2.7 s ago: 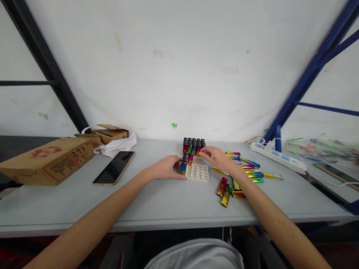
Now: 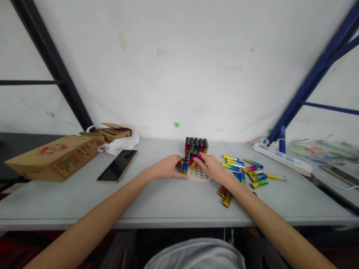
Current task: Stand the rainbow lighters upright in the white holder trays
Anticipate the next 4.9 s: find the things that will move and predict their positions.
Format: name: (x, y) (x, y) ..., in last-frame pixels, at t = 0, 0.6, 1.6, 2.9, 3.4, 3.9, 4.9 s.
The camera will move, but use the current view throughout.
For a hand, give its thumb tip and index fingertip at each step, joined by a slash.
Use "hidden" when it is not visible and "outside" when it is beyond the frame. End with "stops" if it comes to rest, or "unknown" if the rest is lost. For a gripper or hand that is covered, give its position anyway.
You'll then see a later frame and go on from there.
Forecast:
blue and gold lighter: hidden hidden hidden (229, 151) (213, 151) (210, 154) (193, 162)
green and gold lighter: (228, 198) (228, 198) (223, 184) (219, 175) stops
red and gold lighter: (223, 191) (223, 191) (221, 181) (214, 175) stops
right hand: (194, 159)/(197, 164) (195, 160)/(199, 164) (224, 187)/(220, 168) (225, 151)/(226, 155) (209, 141)/(215, 154) (209, 143)/(208, 159) (191, 161)/(198, 163)

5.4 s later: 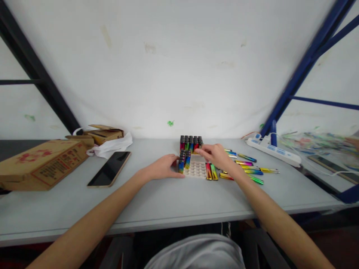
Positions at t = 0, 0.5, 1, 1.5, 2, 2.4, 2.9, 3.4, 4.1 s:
green and gold lighter: (214, 172) (214, 172) (218, 156) (214, 146) (210, 152) (209, 153) (207, 153) (197, 165) (188, 163)
right hand: (196, 151)/(202, 158) (210, 165)/(211, 160) (213, 150)/(212, 151) (203, 141)/(213, 152) (200, 149)/(208, 158) (199, 150)/(206, 159) (197, 152)/(202, 159) (193, 158)/(202, 166) (199, 154)/(201, 160)

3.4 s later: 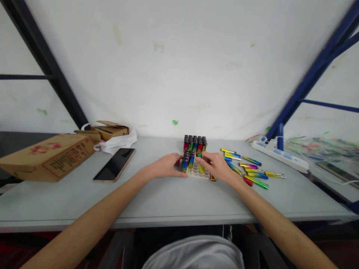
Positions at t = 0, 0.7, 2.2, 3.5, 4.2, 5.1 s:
green and gold lighter: (201, 165) (191, 163) (191, 163) (191, 163) hidden hidden
red and gold lighter: (213, 177) (213, 177) (214, 154) (207, 158) (193, 165) (191, 165)
right hand: (197, 158)/(205, 166) (203, 154)/(205, 161) (213, 146)/(207, 151) (202, 155)/(202, 159) (192, 165)/(195, 166) (189, 171)/(194, 173)

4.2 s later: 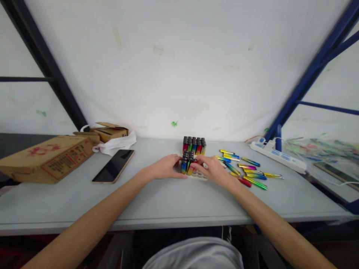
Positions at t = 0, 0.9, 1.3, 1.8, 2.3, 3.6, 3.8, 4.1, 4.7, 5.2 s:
blue and gold lighter: (224, 159) (224, 159) (224, 159) (221, 157) (207, 145) (208, 154) (206, 155) (199, 158) (192, 156) (192, 154)
right hand: (191, 166)/(194, 167) (188, 173)/(193, 174) (188, 176)/(196, 178) (219, 159)/(218, 158) (207, 141)/(205, 147) (205, 146)/(207, 158) (205, 145)/(198, 156) (196, 155)/(195, 154) (191, 157)/(190, 155) (226, 162)/(227, 161)

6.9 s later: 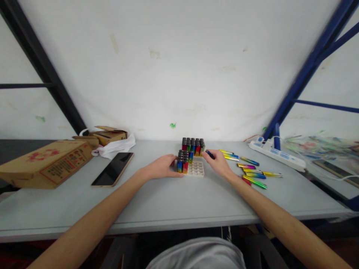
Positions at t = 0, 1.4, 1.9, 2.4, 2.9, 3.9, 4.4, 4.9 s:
blue and gold lighter: (210, 155) (201, 161) (192, 159) stops
silver and gold lighter: (218, 163) (218, 163) (218, 163) (218, 163) (216, 153) (209, 151) (207, 150) (196, 161)
right hand: (202, 152)/(210, 160) (198, 155)/(202, 162) (191, 160)/(195, 163) (214, 162)/(215, 157) (211, 151)/(213, 150) (204, 151)/(212, 159) (203, 149)/(207, 157) (197, 156)/(201, 164)

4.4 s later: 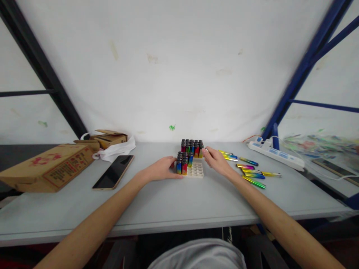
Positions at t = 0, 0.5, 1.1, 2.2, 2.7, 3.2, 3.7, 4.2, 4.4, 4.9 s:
silver and gold lighter: (206, 151) (195, 163) (190, 164) stops
silver and gold lighter: (227, 153) (227, 153) (227, 153) (217, 144) (208, 157) (206, 158) (205, 160) (205, 160) (203, 157) (194, 166)
right hand: (202, 150)/(206, 159) (196, 157)/(200, 166) (192, 163)/(196, 167) (221, 144)/(220, 146) (207, 147)/(205, 153) (202, 149)/(209, 163) (201, 152)/(207, 163) (200, 151)/(207, 164) (203, 148)/(198, 159) (194, 162)/(198, 163)

